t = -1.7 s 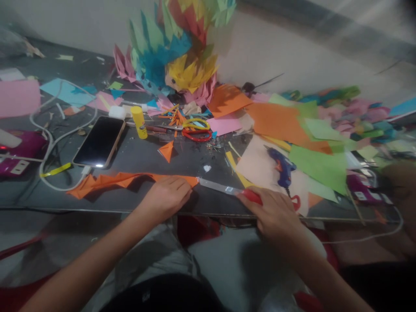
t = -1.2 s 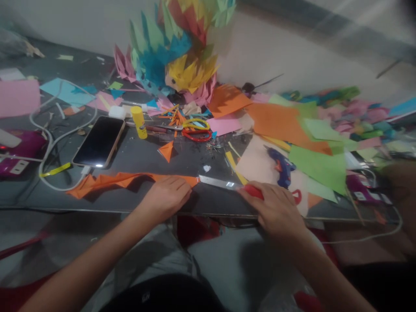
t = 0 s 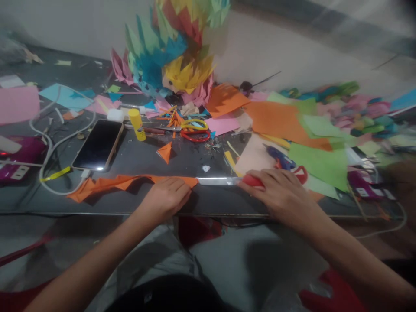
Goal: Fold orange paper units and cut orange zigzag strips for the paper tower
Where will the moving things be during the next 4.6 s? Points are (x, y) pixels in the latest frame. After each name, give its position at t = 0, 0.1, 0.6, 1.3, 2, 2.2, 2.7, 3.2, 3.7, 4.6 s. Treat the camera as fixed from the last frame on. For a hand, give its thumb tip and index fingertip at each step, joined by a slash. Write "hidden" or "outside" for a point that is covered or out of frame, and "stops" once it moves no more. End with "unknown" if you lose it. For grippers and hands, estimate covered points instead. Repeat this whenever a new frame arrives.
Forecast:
orange zigzag paper strip: (133, 180) (132, 179) (132, 179) (133, 179) (134, 179) (133, 178) (135, 180) (137, 177) (135, 175) (141, 178)
red-handled knife: (248, 180) (246, 181) (242, 187) (242, 187) (248, 189) (254, 187) (248, 182) (251, 182) hidden hidden
folded orange paper unit: (165, 153) (165, 153) (165, 153) (165, 153) (165, 153) (165, 153) (165, 153) (165, 153) (166, 155) (221, 177)
left hand: (189, 192)/(185, 195) (189, 191)/(185, 195) (189, 192)/(185, 194) (189, 191)/(185, 194) (190, 191)/(186, 194) (191, 192)/(189, 189) (188, 181)/(190, 179) (185, 181)/(190, 174) (182, 185)/(187, 181) (193, 181)/(196, 175)
right hand: (254, 188)/(239, 182) (252, 190)/(237, 183) (253, 196)/(236, 188) (250, 195)/(235, 187) (256, 200)/(240, 190) (270, 201)/(246, 187) (258, 191)/(251, 177) (255, 181)/(250, 172) (171, 146)/(164, 150) (223, 180)/(223, 182)

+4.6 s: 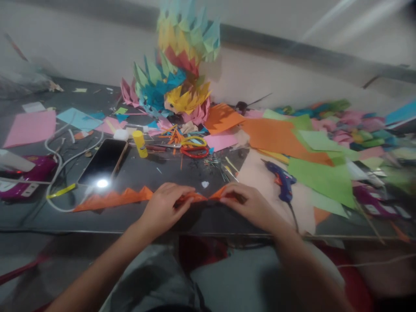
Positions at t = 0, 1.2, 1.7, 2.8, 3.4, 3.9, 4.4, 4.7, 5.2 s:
orange zigzag paper strip: (140, 195) (153, 196) (150, 202) (150, 205) (151, 198) (140, 211) (144, 208) (148, 208) (153, 206)
folded orange paper unit: (219, 193) (215, 200) (216, 199) (215, 210) (206, 212) (205, 210) (214, 211) (216, 213) (216, 218)
left hand: (191, 198)/(193, 191) (200, 200)/(202, 193) (200, 201)/(203, 193) (204, 209)/(204, 208) (203, 210)/(210, 202) (189, 206)/(197, 204) (199, 214)/(202, 199) (203, 212)/(207, 210) (202, 215)/(213, 206)
right hand: (220, 197)/(220, 199) (215, 197)/(214, 196) (215, 199)/(218, 193) (214, 209)/(209, 207) (209, 213)/(201, 215) (211, 212)/(203, 206) (210, 212)/(206, 212) (211, 214)/(206, 214) (212, 214)/(207, 223)

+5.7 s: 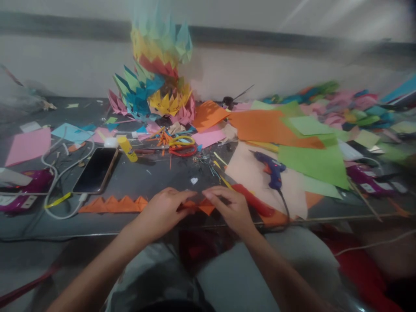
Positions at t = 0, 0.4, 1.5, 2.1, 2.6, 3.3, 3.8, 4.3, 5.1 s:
orange zigzag paper strip: (142, 205) (144, 205) (140, 201) (150, 222) (118, 237) (97, 232) (104, 226) (95, 189) (110, 195)
left hand: (190, 208)/(197, 196) (192, 206)/(197, 192) (175, 198)/(180, 203) (155, 192)/(152, 181) (177, 220)/(180, 221) (161, 208)/(166, 212) (164, 230)/(160, 238) (145, 207)/(145, 212) (147, 209)/(163, 204)
right hand: (207, 194)/(204, 197) (199, 206)/(199, 189) (201, 203)/(201, 195) (194, 210)/(191, 202) (191, 216)/(187, 210) (182, 210)/(173, 212) (180, 231)/(171, 241) (149, 218)/(141, 226) (214, 192)/(205, 196)

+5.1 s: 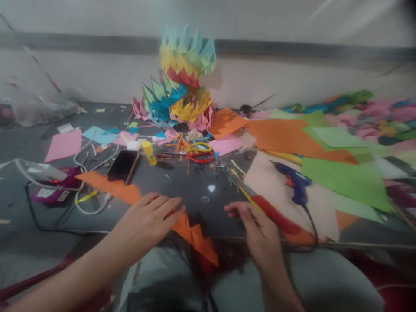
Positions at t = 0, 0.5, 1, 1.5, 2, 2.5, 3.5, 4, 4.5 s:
orange zigzag paper strip: (136, 198) (140, 187) (147, 193) (150, 188) (143, 191) (145, 196) (140, 190) (150, 191) (148, 197)
red-handled knife: (259, 201) (259, 201) (259, 201) (251, 186) (259, 202) (245, 221) (251, 227) (245, 227) (251, 222)
left hand: (171, 215)/(184, 211) (148, 193)/(167, 182) (152, 205)/(167, 194) (165, 196)/(173, 194) (172, 206)/(176, 204) (196, 214)/(200, 212) (178, 176)/(183, 174) (199, 208)/(201, 207) (197, 213)/(201, 213)

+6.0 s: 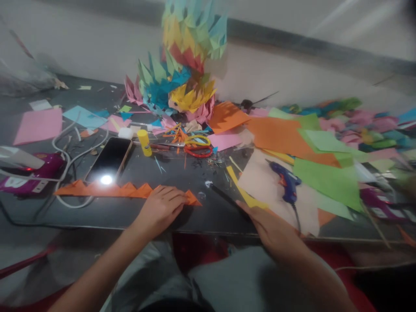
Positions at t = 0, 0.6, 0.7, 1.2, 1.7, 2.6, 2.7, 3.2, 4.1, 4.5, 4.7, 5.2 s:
red-handled knife: (245, 213) (244, 218) (244, 218) (242, 231) (236, 231) (233, 229) (235, 231) (235, 232) (232, 233) (233, 233) (237, 231) (233, 237)
right hand: (253, 215)/(235, 201) (249, 219)/(233, 203) (250, 221)/(233, 205) (249, 238)/(235, 217) (244, 242)/(227, 225) (252, 244)/(226, 225) (255, 247)/(228, 227) (256, 249)/(228, 227) (250, 247)/(224, 227) (251, 246)/(226, 227) (253, 245)/(228, 227) (243, 245)/(224, 230)

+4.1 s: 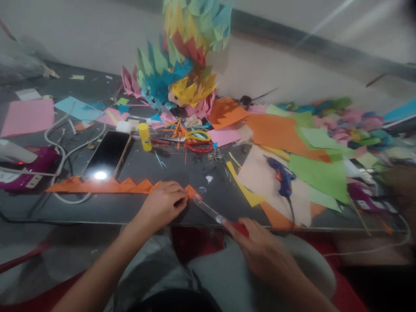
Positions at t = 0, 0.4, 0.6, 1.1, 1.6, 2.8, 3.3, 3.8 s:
red-handled knife: (233, 226) (233, 226) (237, 223) (234, 229) (235, 221) (234, 228) (231, 229) (244, 227)
right hand: (251, 238)/(226, 220) (251, 238)/(227, 221) (253, 236)/(229, 220) (243, 237)/(225, 223) (248, 233)/(227, 219) (253, 245)/(228, 223) (247, 245)/(225, 225) (250, 242)/(239, 222)

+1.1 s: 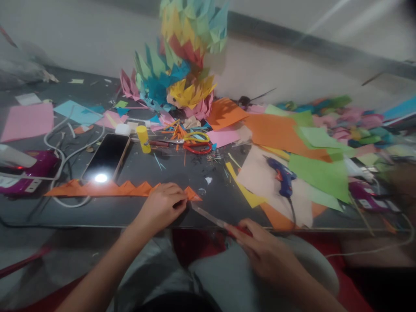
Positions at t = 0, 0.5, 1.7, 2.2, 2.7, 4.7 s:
red-handled knife: (234, 231) (235, 222) (234, 229) (231, 230) (244, 229) (253, 231)
right hand: (243, 238)/(225, 224) (248, 234)/(227, 220) (254, 247)/(228, 225) (247, 247)/(225, 227) (251, 243)/(238, 223) (252, 237)/(243, 213)

